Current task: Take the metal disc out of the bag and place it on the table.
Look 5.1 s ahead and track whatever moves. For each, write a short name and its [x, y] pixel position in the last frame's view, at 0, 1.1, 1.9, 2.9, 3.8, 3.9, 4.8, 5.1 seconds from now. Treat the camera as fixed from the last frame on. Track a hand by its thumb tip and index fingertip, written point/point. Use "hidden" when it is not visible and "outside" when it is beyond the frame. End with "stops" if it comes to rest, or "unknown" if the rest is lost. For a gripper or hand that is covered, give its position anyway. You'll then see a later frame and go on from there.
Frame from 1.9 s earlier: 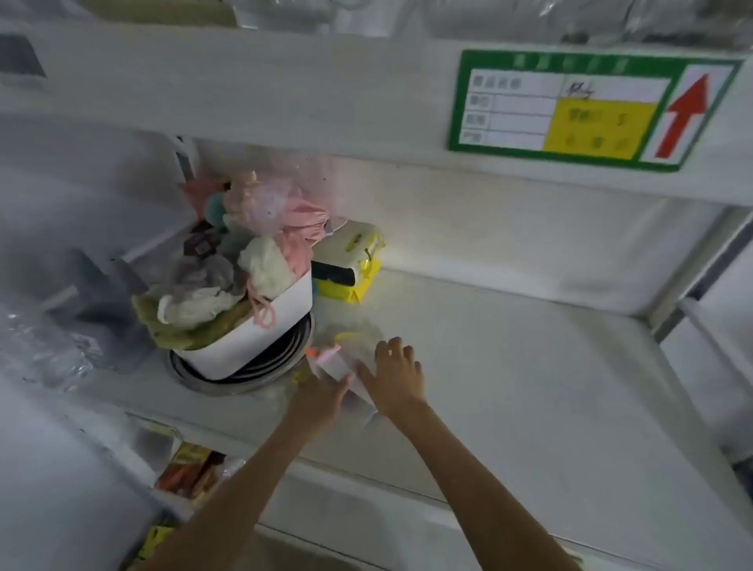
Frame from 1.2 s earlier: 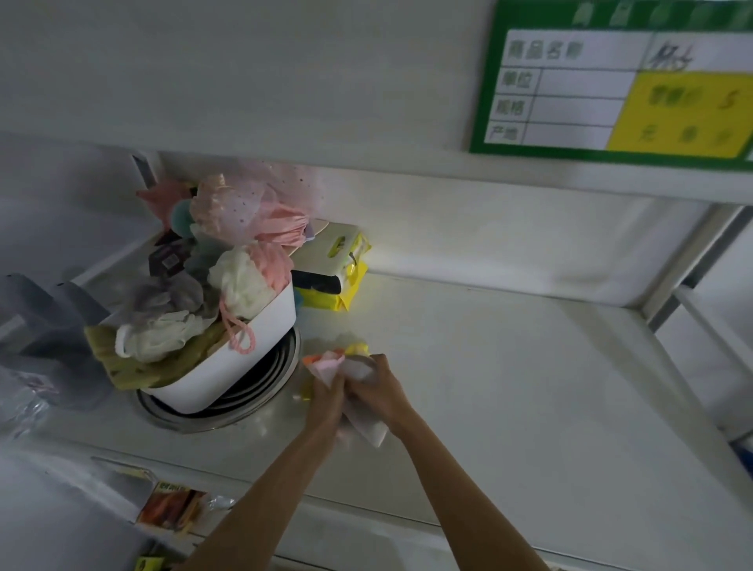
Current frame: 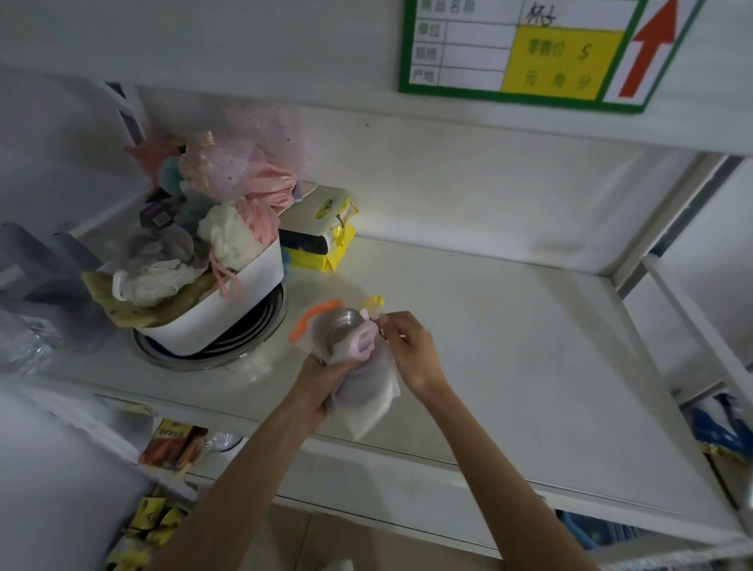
small metal strainer disc: [342, 326] [360, 337] [424, 314] [429, 308] stops
medium metal strainer disc: hidden hidden hidden [365, 321] [418, 344] [419, 344] [427, 342] [427, 342]
mesh bag with pink trim: [364, 384] [360, 405] [380, 390] [371, 416] [372, 448] [372, 442] [361, 387] [361, 382]
mesh bag with orange trim: [320, 332] [326, 340] [350, 336] [348, 359] [337, 376] [334, 374] [313, 376] [315, 376]
left hand: [373, 352]/[366, 338] [372, 386]/[367, 362] [382, 372]/[377, 365] [383, 399]/[373, 395] [379, 422]/[375, 408] [379, 413]/[376, 405] [353, 388]/[362, 401] [359, 384]/[363, 401]
right hand: [383, 320]/[368, 329] [366, 341]/[368, 328] [436, 319]/[428, 310] [370, 321]/[378, 310] [427, 342]/[431, 332] [430, 343]/[434, 332] [400, 409]/[397, 386] [400, 442]/[376, 415]

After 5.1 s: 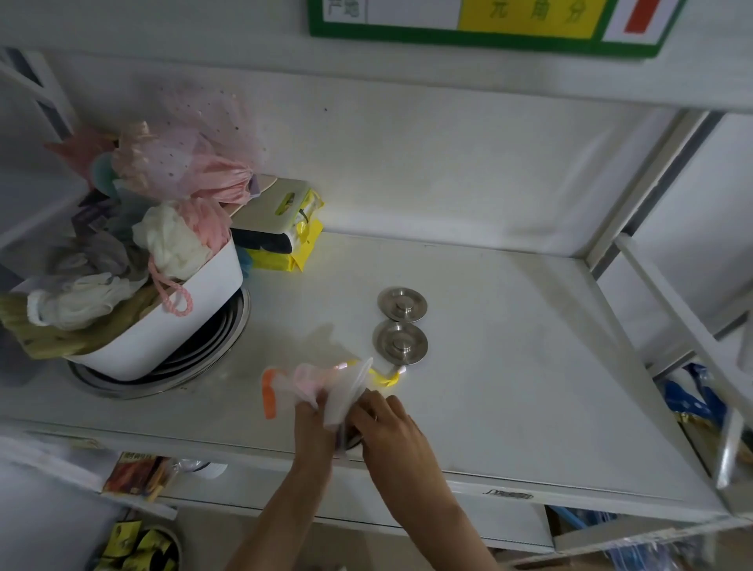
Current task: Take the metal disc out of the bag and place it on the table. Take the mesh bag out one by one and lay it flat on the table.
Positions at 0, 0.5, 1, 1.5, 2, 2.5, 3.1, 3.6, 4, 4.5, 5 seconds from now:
large metal strainer disc: [353, 433] [400, 410] [399, 395] stops
mesh bag with pink trim: [333, 392] [293, 388] [326, 437] [356, 438] [402, 409] [471, 324] [479, 326] stops
mesh bag with orange trim: [281, 391] [236, 380] [271, 384] [312, 387] [365, 385] [399, 382] [444, 382] [479, 410] [529, 373] [545, 333] [575, 338]
mesh bag with yellow trim: hidden hidden hidden hidden hidden hidden hidden hidden [575, 468] [585, 444] [558, 447]
left hand: [332, 394]/[336, 413] [289, 378]/[300, 380] [313, 399]/[323, 406] [350, 404]/[364, 409] [391, 386]/[397, 400] [399, 365]/[400, 366] [455, 382]/[447, 383] [493, 418]/[487, 398] [513, 410]/[492, 405] [500, 398]/[493, 401] [491, 378]/[467, 365]
right hand: [378, 456]/[349, 430] [402, 487]/[407, 454] [413, 478]/[399, 439] [378, 411]/[386, 402] [455, 366]/[450, 372] [502, 324]/[506, 319] [483, 357]/[481, 334] [492, 422]/[472, 402] [586, 355]/[556, 336] [557, 333]/[539, 317] [503, 417]/[500, 379]

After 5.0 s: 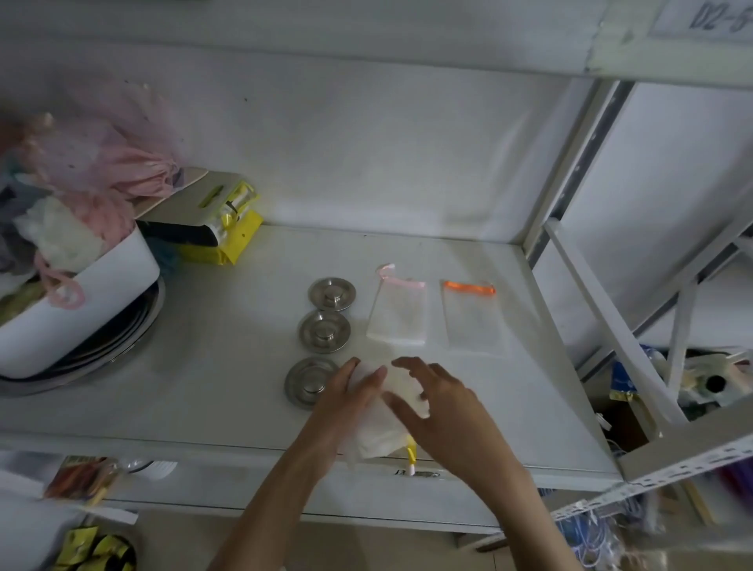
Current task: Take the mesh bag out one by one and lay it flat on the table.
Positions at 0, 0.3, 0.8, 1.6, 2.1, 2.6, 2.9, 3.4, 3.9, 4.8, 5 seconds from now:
mesh bag with pink trim: [399, 312] [399, 312] [399, 312] [399, 312] [399, 312] [399, 312] [399, 312] [399, 312] [399, 312] [398, 309] [383, 304]
mesh bag with orange trim: [473, 317] [473, 317] [473, 317] [473, 317] [473, 317] [473, 317] [473, 317] [473, 317] [473, 317] [469, 311] [447, 305]
mesh bag with yellow trim: [385, 414] [380, 420] [397, 374] [415, 412] [396, 391] [414, 394] [414, 394] [410, 403] [403, 402] [392, 399] [392, 399]
mesh bag with yellow trim: hidden hidden [351, 486] [333, 478] [340, 447] [393, 434] [491, 426] [492, 408] [485, 409] [472, 409] [472, 409]
left hand: [381, 358]/[369, 348] [378, 358]/[367, 362] [358, 422]/[363, 418] [340, 412]/[344, 416] [345, 387]/[348, 391] [393, 377]/[399, 383] [421, 396]/[420, 398] [392, 399]/[390, 390] [411, 403]/[412, 369] [395, 335]/[395, 320] [389, 330]/[384, 315]
right hand: [381, 394]/[387, 358] [399, 426]/[382, 415] [446, 312]/[435, 307] [425, 457]/[421, 428] [393, 415]/[379, 385] [432, 409]/[420, 399] [512, 374]/[491, 387] [472, 398]/[477, 373] [451, 428]/[460, 388] [446, 342]/[451, 326] [431, 334]/[433, 319]

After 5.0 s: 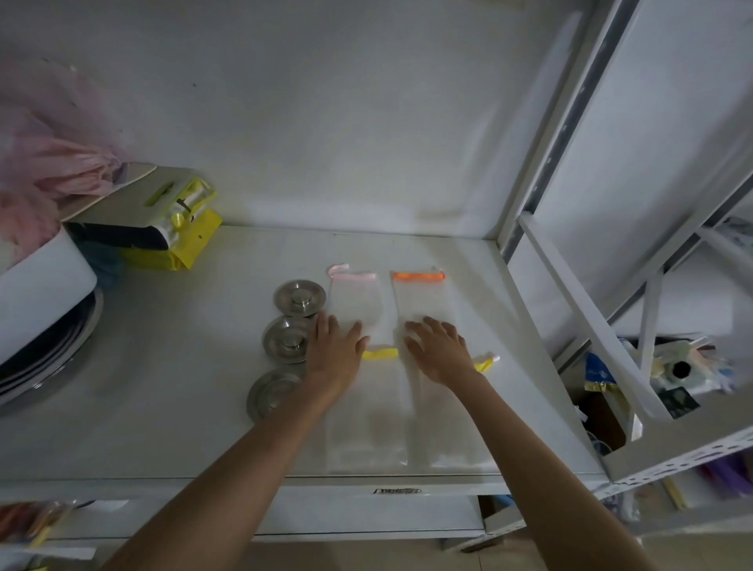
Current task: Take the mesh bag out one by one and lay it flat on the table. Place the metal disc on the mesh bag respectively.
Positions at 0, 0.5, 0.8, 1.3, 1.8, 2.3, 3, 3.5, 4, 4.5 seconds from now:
mesh bag with yellow trim: [368, 410] [368, 410] [368, 410] [360, 407] [358, 406] [351, 404] [358, 400] stops
mesh bag with yellow trim: [452, 417] [452, 417] [452, 417] [446, 413] [437, 405] stops
left hand: [363, 336]/[357, 319] [372, 337]/[375, 325] [375, 338]/[377, 323] [372, 436]/[373, 412] [368, 435]/[369, 413] [290, 463]/[294, 417] [298, 440]/[297, 415] [297, 436]/[290, 412] [292, 430]/[287, 418] [302, 410]/[296, 398]
right hand: [408, 338]/[409, 321] [408, 342]/[408, 329] [405, 340]/[408, 325] [420, 450]/[420, 411] [412, 434]/[413, 399] [342, 374]/[339, 350] [284, 316]/[292, 299] [269, 364]/[272, 345] [286, 371]/[282, 342] [395, 397]/[396, 384]

